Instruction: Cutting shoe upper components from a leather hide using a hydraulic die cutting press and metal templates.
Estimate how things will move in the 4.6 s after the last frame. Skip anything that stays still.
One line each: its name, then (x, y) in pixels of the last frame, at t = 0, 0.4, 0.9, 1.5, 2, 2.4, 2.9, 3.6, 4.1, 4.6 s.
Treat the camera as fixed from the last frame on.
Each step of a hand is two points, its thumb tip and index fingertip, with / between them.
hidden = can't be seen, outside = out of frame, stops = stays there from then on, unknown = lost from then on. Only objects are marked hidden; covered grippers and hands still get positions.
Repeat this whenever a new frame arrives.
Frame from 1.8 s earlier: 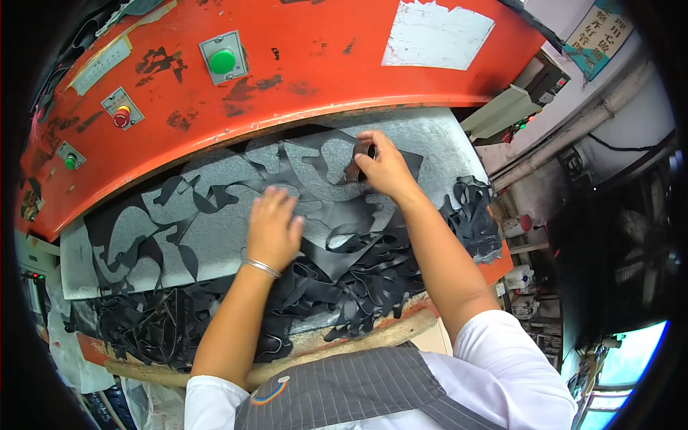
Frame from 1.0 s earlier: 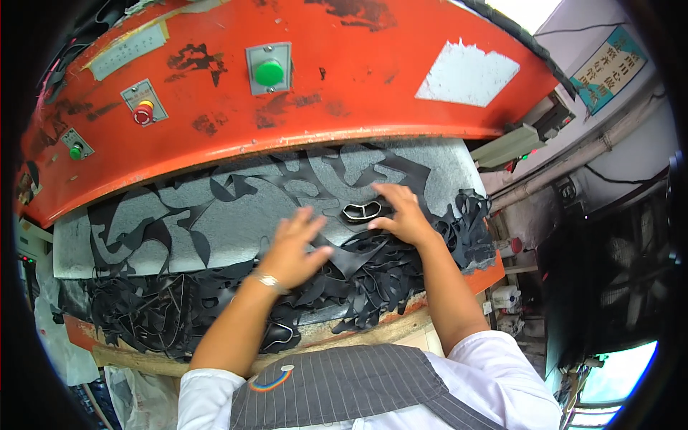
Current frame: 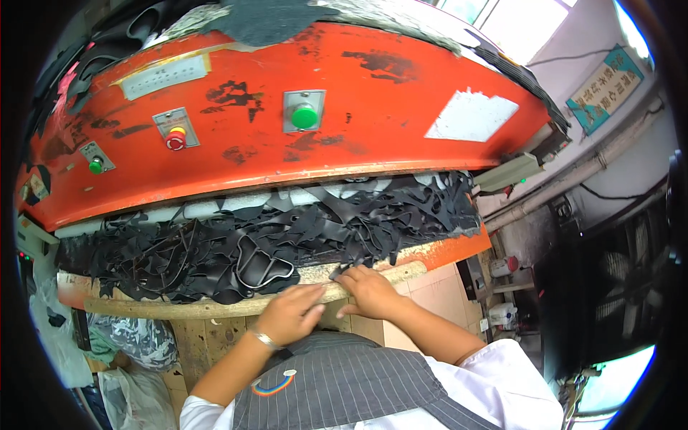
small curved metal cutting die: (360, 163) (360, 163) (378, 142) (425, 159) (402, 161) (404, 160) hidden hidden (399, 155) (423, 151)
black leather hide with cut-out holes: (269, 202) (269, 202) (285, 175) (296, 171) (294, 164) (282, 178) (282, 178) (282, 178) (282, 178) (298, 158)
sliding press table with grey cutting board and wooden handle: (274, 228) (286, 226) (292, 233) (292, 233) (292, 233) (292, 233) (292, 233) (282, 224) (285, 231) (285, 231)
left hand: (321, 309)/(323, 292) (333, 289)/(328, 272) (344, 178)/(341, 162) (392, 153)/(381, 151) (385, 153)/(380, 140) (206, 162)/(200, 155) (78, 125)/(70, 148) (343, 281)/(335, 271) (385, 181)/(379, 172) (385, 194)/(383, 192)
right hand: (341, 310)/(339, 278) (341, 284)/(342, 266) (367, 147)/(369, 142) (415, 166)/(424, 152) (392, 176)/(397, 150) (394, 180)/(407, 143) (291, 95)/(316, 78) (348, 287)/(354, 268) (392, 152)/(408, 155) (426, 140)/(425, 144)

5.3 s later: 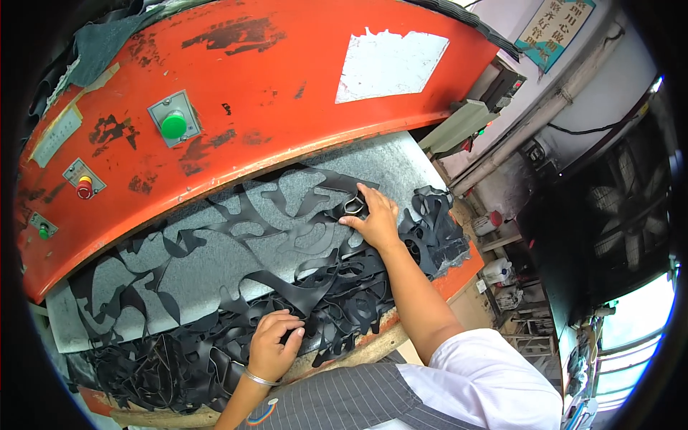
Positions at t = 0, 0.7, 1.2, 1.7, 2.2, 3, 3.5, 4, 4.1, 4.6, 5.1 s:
small curved metal cutting die: (355, 205) (354, 206) (354, 206) (354, 206) (362, 189) (356, 179) (362, 186) hidden hidden hidden (367, 197)
black leather hide with cut-out holes: (231, 236) (231, 236) (231, 236) (231, 236) (244, 218) (245, 220) (214, 316) stops
sliding press table with grey cutting board and wooden handle: (271, 274) (271, 274) (271, 274) (260, 265) (263, 272) (263, 272) (263, 272) (263, 272) (263, 272) (254, 339) (236, 334)
left hand: (302, 333)/(301, 325) (71, 301)/(58, 307) (200, 383)/(200, 377) (326, 382)/(315, 375) (340, 233)/(337, 211) (337, 237)/(335, 217) (151, 296)/(139, 279) (66, 303)/(52, 293) (93, 333)/(81, 316) (329, 398)/(314, 383) (333, 389)/(319, 385)
right hand: (341, 223)/(361, 185) (202, 255)/(222, 196) (280, 365)/(291, 343) (327, 378)/(323, 366) (349, 190)/(365, 192) (361, 192)/(361, 168) (365, 196)/(374, 166) (172, 218)/(183, 188) (202, 252)/(210, 222) (279, 315)/(281, 297) (355, 202)/(375, 186)

